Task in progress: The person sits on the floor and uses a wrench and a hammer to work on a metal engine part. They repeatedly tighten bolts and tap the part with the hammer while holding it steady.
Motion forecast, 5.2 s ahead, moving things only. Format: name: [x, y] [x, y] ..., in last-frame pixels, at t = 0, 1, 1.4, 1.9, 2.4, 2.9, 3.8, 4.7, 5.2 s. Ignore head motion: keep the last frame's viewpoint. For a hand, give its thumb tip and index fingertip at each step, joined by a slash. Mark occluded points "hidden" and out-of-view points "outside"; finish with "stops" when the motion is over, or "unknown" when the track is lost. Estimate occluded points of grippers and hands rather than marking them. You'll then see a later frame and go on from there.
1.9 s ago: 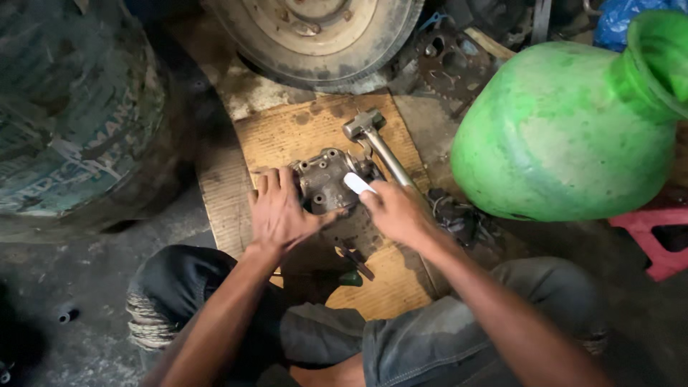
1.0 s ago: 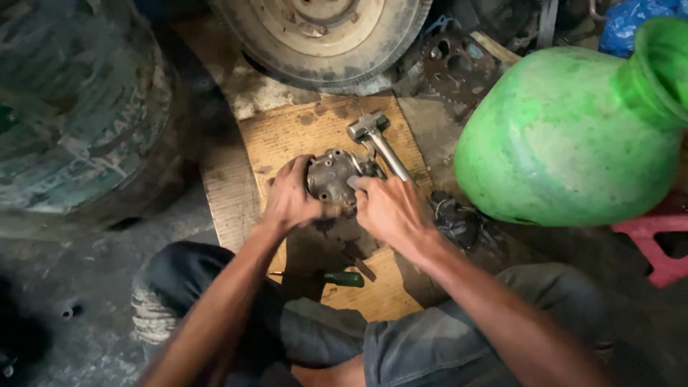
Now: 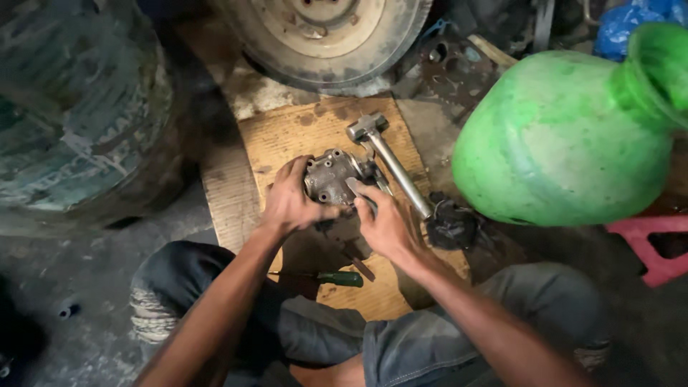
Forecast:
flat steel scraper blade: [356, 187] [343, 203] [357, 189] [357, 182] [356, 184] [355, 182] [351, 158] [350, 160] [392, 188]
left hand: [342, 211]/[308, 153] [338, 217]/[309, 152] [339, 218]/[308, 153] [342, 216]/[306, 154] [335, 216]/[311, 156] [334, 214]/[307, 153] [337, 217]/[306, 155] [337, 214]/[308, 156] [328, 196]/[297, 151]
right hand: [357, 192]/[357, 175] [354, 207]/[349, 189] [377, 202]/[376, 176] [366, 193]/[380, 196] [364, 195]/[377, 201] [364, 190]/[374, 189] [373, 174]/[361, 158] [373, 183]/[361, 170] [386, 190]/[393, 169]

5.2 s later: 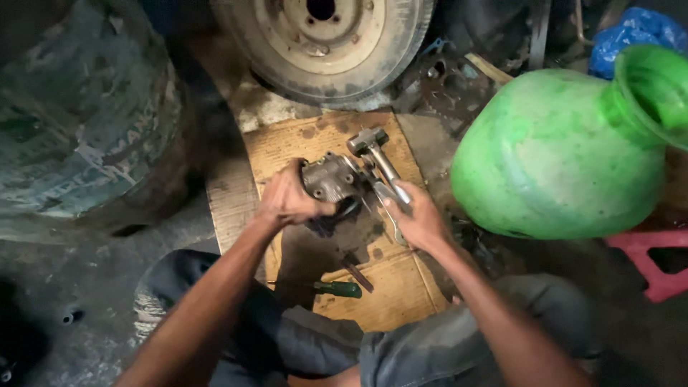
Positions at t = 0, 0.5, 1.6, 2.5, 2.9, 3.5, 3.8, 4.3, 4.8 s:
finned metal engine cylinder head: [329, 185] [311, 197] [318, 199] [352, 227] [329, 196] [336, 194] [337, 192] [335, 190] [337, 179]
flat steel scraper blade: [387, 193] [398, 198] [385, 190] [402, 197] [407, 209] stops
green-handled screwdriver: [324, 287] [324, 287] [324, 287] [324, 287] [324, 287] [401, 192] [427, 181] [428, 160] hidden
left hand: [329, 203]/[300, 160] [286, 171]/[293, 195] [271, 177]/[304, 221] [316, 260]/[358, 211] [307, 235]/[292, 162] [312, 223]/[309, 170] [322, 237]/[301, 165] [304, 233]/[290, 171] [304, 226]/[294, 174]
right hand: [386, 198]/[392, 178] [388, 200]/[392, 188] [377, 197]/[381, 180] [372, 203]/[390, 187] [361, 278]/[359, 255] [410, 163]/[401, 162] [463, 133]/[439, 143] [475, 120]/[450, 133] [303, 217]/[309, 221]

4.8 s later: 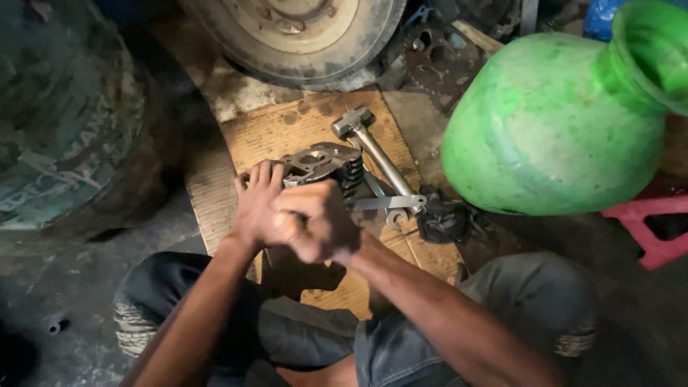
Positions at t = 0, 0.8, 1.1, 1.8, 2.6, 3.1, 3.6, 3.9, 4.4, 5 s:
green-handled screwdriver: hidden hidden [354, 186] [365, 179] [373, 182] [385, 207] [366, 226] [354, 213] [388, 185] [377, 185]
left hand: [293, 224]/[279, 170] [298, 233]/[285, 168] [303, 232]/[287, 165] [318, 228]/[298, 159] [317, 227]/[296, 158] [315, 226]/[289, 161] [320, 229]/[297, 155] [322, 226]/[300, 156] [320, 226]/[297, 158] [317, 227]/[292, 159]
right hand: [280, 222]/[288, 225] [310, 211]/[332, 219] [404, 132]/[393, 164] [398, 145]/[394, 170] [427, 142]/[413, 172] [397, 202]/[392, 187] [385, 234]/[376, 208] [377, 224]/[368, 203] [394, 192]/[391, 177] [382, 190]/[381, 179]

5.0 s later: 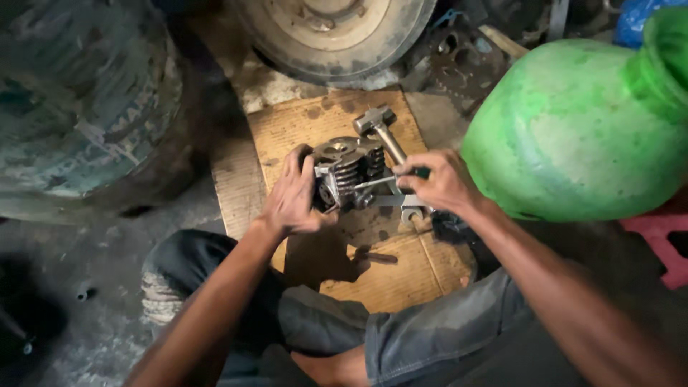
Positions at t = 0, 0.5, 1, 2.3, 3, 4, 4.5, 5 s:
green-handled screwdriver: [398, 176] [412, 198] [408, 201] [395, 186] [402, 202] [390, 204] [367, 198] [394, 192]
left hand: [334, 217]/[314, 150] [332, 223]/[313, 156] [315, 211]/[311, 151] [312, 211]/[306, 154] [315, 207]/[309, 151] [311, 207]/[305, 148] [306, 209]/[307, 154] [306, 207]/[306, 153]
right hand: [399, 185]/[399, 174] [411, 196]/[412, 186] [415, 206]/[417, 197] [395, 182]/[398, 180] [404, 203]/[410, 196] [390, 214]/[393, 198] [380, 215]/[379, 202] [392, 191]/[398, 193]

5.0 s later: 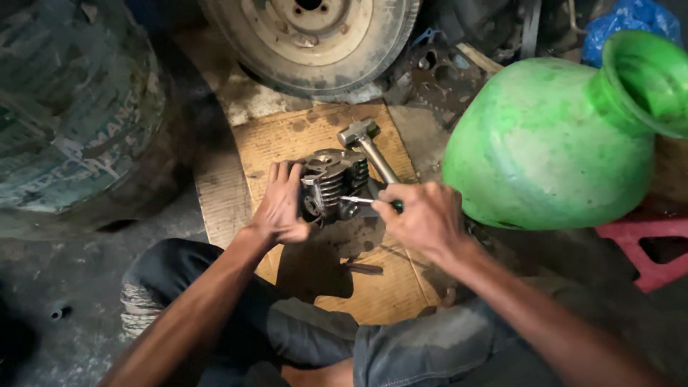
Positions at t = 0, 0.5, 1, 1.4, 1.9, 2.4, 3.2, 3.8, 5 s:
green-handled screwdriver: [382, 203] [347, 210] [389, 202] [384, 203] [378, 199] [398, 196] [377, 204] stops
left hand: [296, 219]/[296, 166] [316, 219]/[307, 160] [294, 224]/[294, 165] [299, 224]/[295, 161] stops
right hand: [380, 203]/[385, 204] [338, 210]/[353, 210] [387, 203]/[402, 200] [378, 208]/[394, 206] [380, 192]/[394, 196] [388, 201]/[403, 197] [373, 203]/[388, 197] [378, 205]/[395, 209] [376, 208]/[389, 207]

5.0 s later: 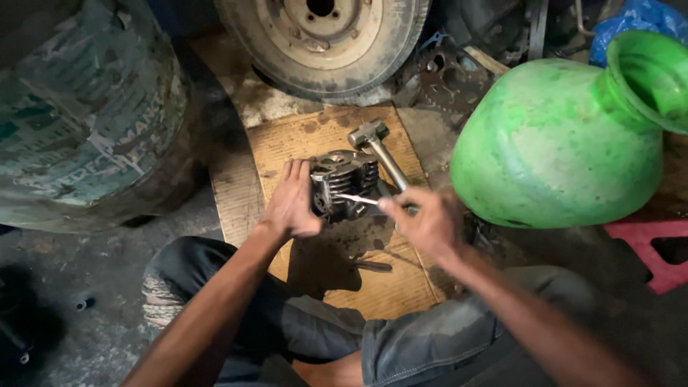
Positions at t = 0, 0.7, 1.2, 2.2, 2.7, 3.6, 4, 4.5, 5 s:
green-handled screwdriver: [383, 203] [371, 204] [360, 216] [370, 221] [384, 200] [376, 195] [368, 209] [367, 204] [371, 191]
left hand: [311, 218]/[307, 159] [313, 212]/[305, 159] [314, 215]/[308, 157] [317, 213]/[308, 156] [310, 218]/[308, 153] [314, 215]/[311, 159] [314, 214]/[310, 158] [326, 208]/[310, 157] [333, 204]/[314, 155]
right hand: [385, 202]/[397, 202] [382, 213]/[391, 214] [368, 226]/[379, 225] [370, 235]/[377, 230] [391, 208]/[396, 205] [381, 203]/[391, 206] [370, 221]/[378, 221] [368, 217]/[376, 216] [373, 202]/[378, 205]

